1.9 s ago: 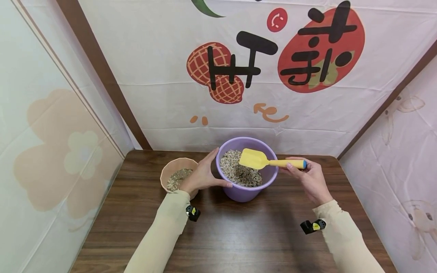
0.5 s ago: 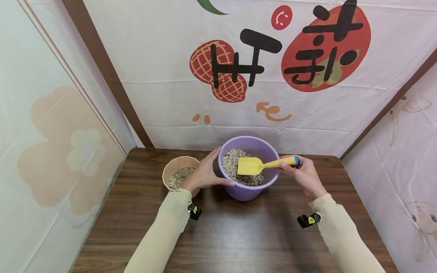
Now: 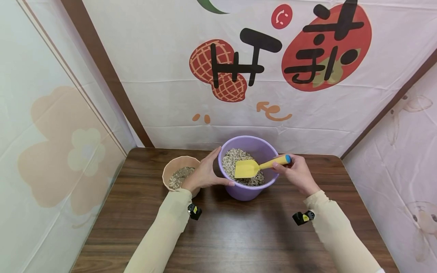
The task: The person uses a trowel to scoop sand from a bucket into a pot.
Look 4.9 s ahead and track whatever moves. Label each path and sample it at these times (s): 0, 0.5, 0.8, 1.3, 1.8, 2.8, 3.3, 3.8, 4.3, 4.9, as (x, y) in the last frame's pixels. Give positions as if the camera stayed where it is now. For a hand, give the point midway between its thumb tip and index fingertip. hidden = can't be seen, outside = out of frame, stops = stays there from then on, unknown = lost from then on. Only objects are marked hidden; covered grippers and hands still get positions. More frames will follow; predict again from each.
yellow plastic trowel with blue tip: (262, 166) (257, 166) (254, 164) (252, 161) (252, 162) (261, 158) (265, 158) (267, 158) stops
right hand: (264, 162) (260, 161) (257, 159) (256, 157) (255, 159) (267, 157) (272, 157) (275, 158) stops

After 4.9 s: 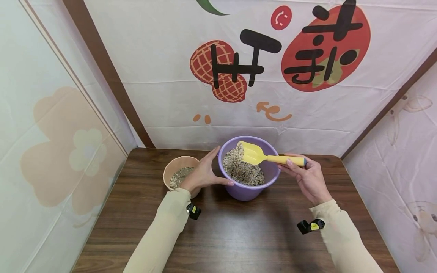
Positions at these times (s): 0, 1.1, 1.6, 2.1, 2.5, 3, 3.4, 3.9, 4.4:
yellow plastic trowel with blue tip: (269, 159) (269, 157) (269, 157) (265, 157) (248, 158) (223, 160) (211, 159) (203, 162) (201, 162)
left hand: (217, 163) (173, 166) (168, 173) stops
right hand: (277, 158) (277, 157) (276, 157) (273, 157) (257, 157) (230, 158) (217, 157) (204, 159) (199, 159)

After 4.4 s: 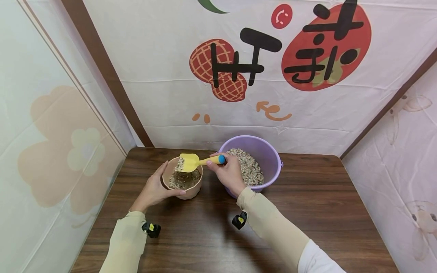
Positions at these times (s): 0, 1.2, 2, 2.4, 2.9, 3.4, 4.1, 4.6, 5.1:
yellow plastic trowel with blue tip: (201, 162) (204, 159) (210, 156) (216, 156) (229, 154) (251, 157) (273, 161) (274, 165) (274, 165)
right hand: (199, 159) (200, 157) (207, 156) (218, 154) (235, 154) (258, 157) (279, 162) (281, 166) (281, 166)

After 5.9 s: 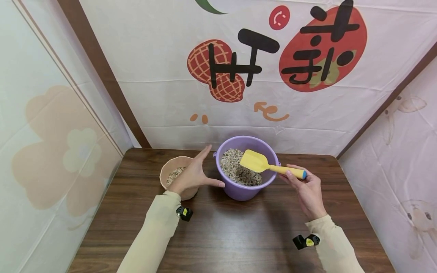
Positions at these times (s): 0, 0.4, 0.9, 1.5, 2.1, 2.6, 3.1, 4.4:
yellow plastic trowel with blue tip: (271, 167) (271, 167) (269, 166) (266, 168) (262, 167) (258, 166) (254, 164) (252, 165)
right hand: (278, 168) (277, 167) (274, 164) (269, 163) (262, 161) (257, 159) (256, 157) (253, 163)

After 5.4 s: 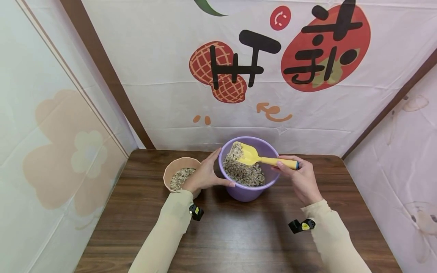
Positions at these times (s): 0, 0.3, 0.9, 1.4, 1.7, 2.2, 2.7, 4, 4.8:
yellow plastic trowel with blue tip: (262, 159) (266, 157) (272, 155) (273, 158) (273, 159) (273, 161) (273, 161) (238, 162) (218, 161)
right hand: (268, 159) (273, 158) (278, 157) (280, 159) (280, 160) (280, 162) (280, 162) (244, 161) (220, 158)

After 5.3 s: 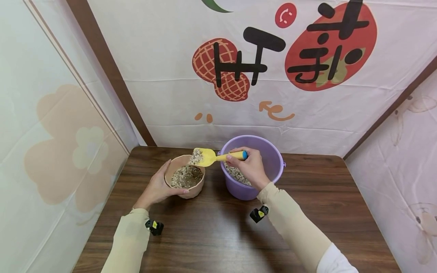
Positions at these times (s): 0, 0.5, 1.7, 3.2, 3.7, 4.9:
yellow plastic trowel with blue tip: (218, 158) (217, 157) (218, 159) (230, 157) (245, 156) (272, 164)
right hand: (219, 154) (217, 154) (215, 155) (231, 155) (251, 153) (277, 163)

